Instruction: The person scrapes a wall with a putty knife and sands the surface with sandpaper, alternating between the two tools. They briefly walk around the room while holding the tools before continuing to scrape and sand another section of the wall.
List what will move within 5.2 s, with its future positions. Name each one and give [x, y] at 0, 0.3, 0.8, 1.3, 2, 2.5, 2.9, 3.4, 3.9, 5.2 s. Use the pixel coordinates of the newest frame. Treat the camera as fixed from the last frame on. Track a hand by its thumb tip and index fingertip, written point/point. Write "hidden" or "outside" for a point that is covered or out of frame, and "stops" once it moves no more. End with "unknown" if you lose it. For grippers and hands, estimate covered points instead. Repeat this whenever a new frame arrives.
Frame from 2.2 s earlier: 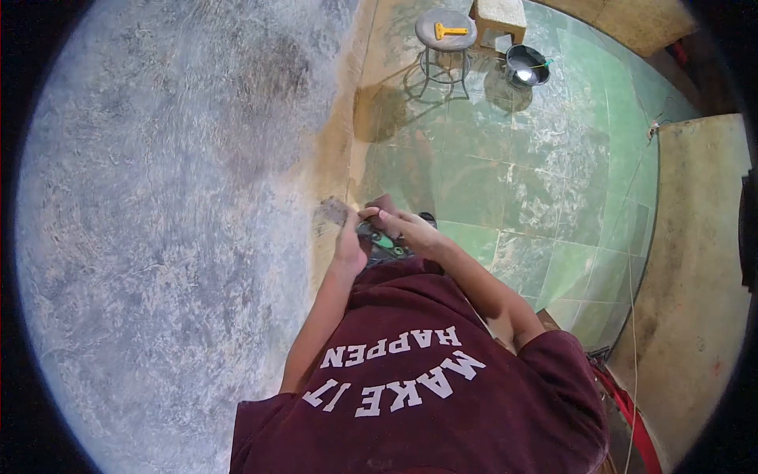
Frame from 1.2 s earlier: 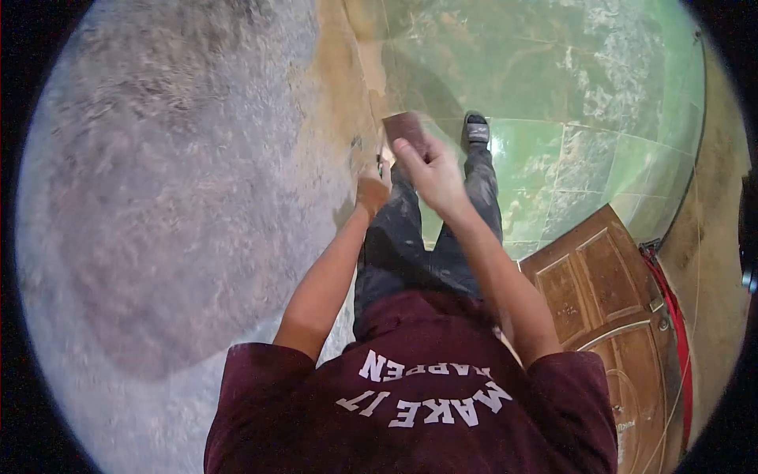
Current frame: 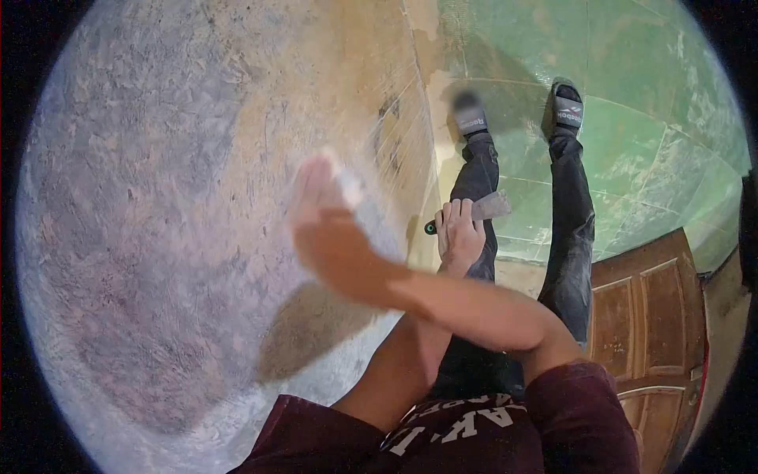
folded sandpaper: [334, 185] [316, 210] [343, 156] [345, 156] [306, 229] [335, 182] [322, 203] [313, 220] [345, 152] [343, 204]
right hand: [317, 218]/[319, 169] [312, 227]/[309, 181] [312, 203]/[313, 163] [329, 197]/[324, 154] [300, 233]/[294, 194] [316, 239]/[307, 203] [298, 241]/[300, 192] [299, 250]/[291, 204] [321, 185]/[327, 144] [341, 240]/[323, 205]

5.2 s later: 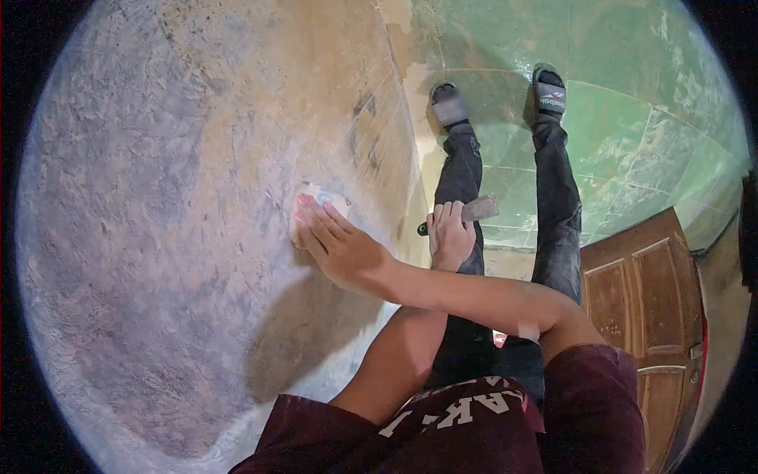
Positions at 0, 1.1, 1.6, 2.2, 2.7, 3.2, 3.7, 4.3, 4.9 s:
putty knife with green and black handle: [458, 217] [447, 241] [457, 242] [457, 241] [460, 239] [458, 238] stops
folded sandpaper: [320, 211] [307, 219] [304, 241] [305, 231] [305, 261] [313, 215] [310, 212] [317, 198] [321, 192]
left hand: [467, 216]/[462, 210] [454, 241]/[449, 234] [463, 241]/[459, 234] [464, 242]/[461, 233] [466, 239]/[463, 230] [466, 238]/[462, 230] stops
right hand: [322, 247]/[299, 214] [325, 258]/[297, 233] [295, 283]/[276, 248] [304, 273]/[280, 239] [306, 280]/[281, 246] [297, 267]/[286, 226] [297, 263]/[284, 222] [299, 254]/[289, 216] [310, 239]/[301, 198]

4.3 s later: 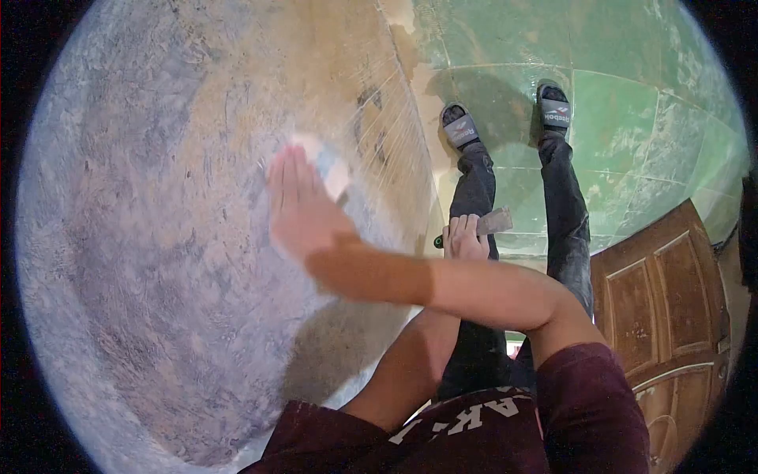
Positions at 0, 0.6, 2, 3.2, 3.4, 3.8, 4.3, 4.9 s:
folded sandpaper: [313, 171] [317, 163] [314, 218] [318, 162] [310, 177] [313, 150] [306, 181] [299, 129]
right hand: [292, 235]/[281, 188] [305, 217]/[295, 169] [303, 263]/[288, 216] [302, 199]/[294, 154] [304, 215]/[295, 171] [309, 213]/[298, 163] [302, 222]/[283, 173] [278, 190]/[269, 141]

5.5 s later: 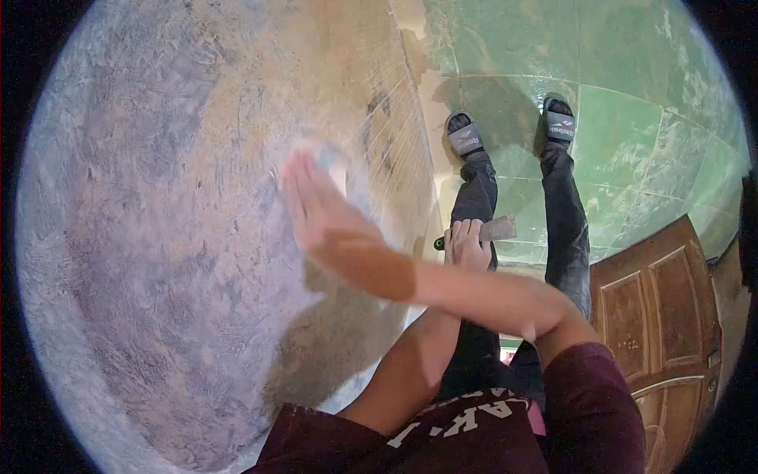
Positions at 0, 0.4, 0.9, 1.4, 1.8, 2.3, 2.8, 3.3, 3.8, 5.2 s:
putty knife with green and black handle: [475, 235] [480, 236] [473, 237] [475, 234] [475, 234] [477, 232] [445, 240] [463, 241] [479, 241] [472, 237]
folded sandpaper: [315, 166] [324, 127] [312, 174] [315, 148] [308, 154] [306, 179] [378, 98] [431, 119] [349, 205] [344, 191]
right hand: [307, 221]/[293, 175] [300, 171]/[297, 124] [296, 221]/[290, 170] [292, 219]/[283, 166] [303, 185]/[297, 130] [285, 226]/[280, 178] [346, 118]/[351, 115] [418, 113]/[431, 104] [340, 220]/[325, 185] [337, 216]/[334, 167]

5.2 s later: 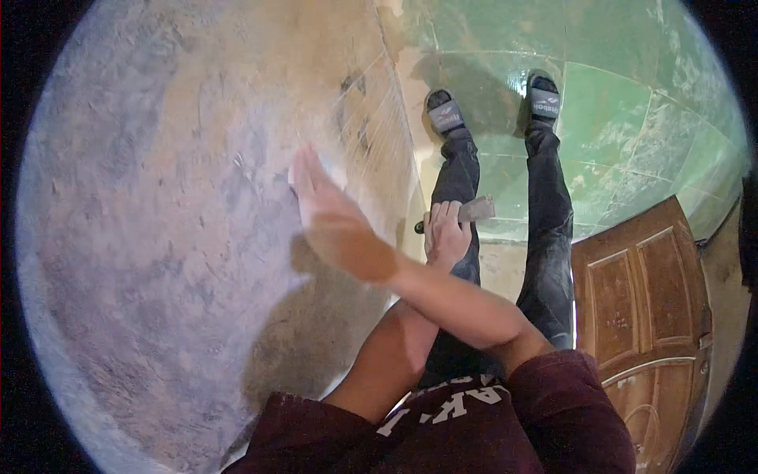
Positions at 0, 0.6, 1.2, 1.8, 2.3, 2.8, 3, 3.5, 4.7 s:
folded sandpaper: [315, 175] [322, 170] [328, 175] [303, 230] [328, 154] [320, 179] [325, 178] [334, 176] [309, 173]
left hand: [465, 219]/[461, 210] [463, 212]/[459, 205] stops
right hand: [309, 203]/[304, 151] [287, 244]/[283, 199] [310, 196]/[310, 148] [291, 253]/[281, 200] [318, 207]/[310, 161] [296, 224]/[299, 167] [299, 226]/[298, 176] [317, 198]/[309, 155] [288, 194]/[292, 156]

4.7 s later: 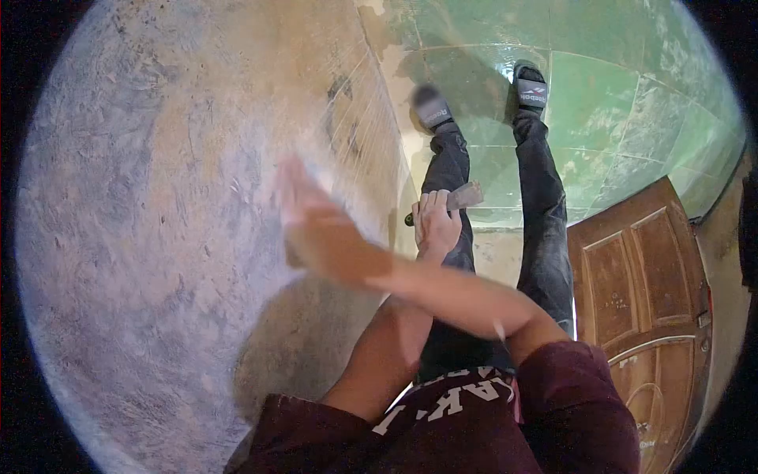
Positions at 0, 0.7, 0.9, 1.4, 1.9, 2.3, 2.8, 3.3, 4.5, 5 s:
folded sandpaper: [303, 185] [289, 207] [295, 228] [286, 173] [294, 212] [288, 167] [308, 214] [296, 169] [315, 178] [299, 142]
right hand: [285, 208]/[286, 170] [294, 238]/[262, 187] [298, 261]/[273, 220] [287, 202]/[268, 160] [294, 247]/[271, 201] [287, 209]/[262, 162] [305, 246]/[283, 205] [292, 200]/[271, 159] [315, 212]/[290, 172] [295, 162]/[267, 128]

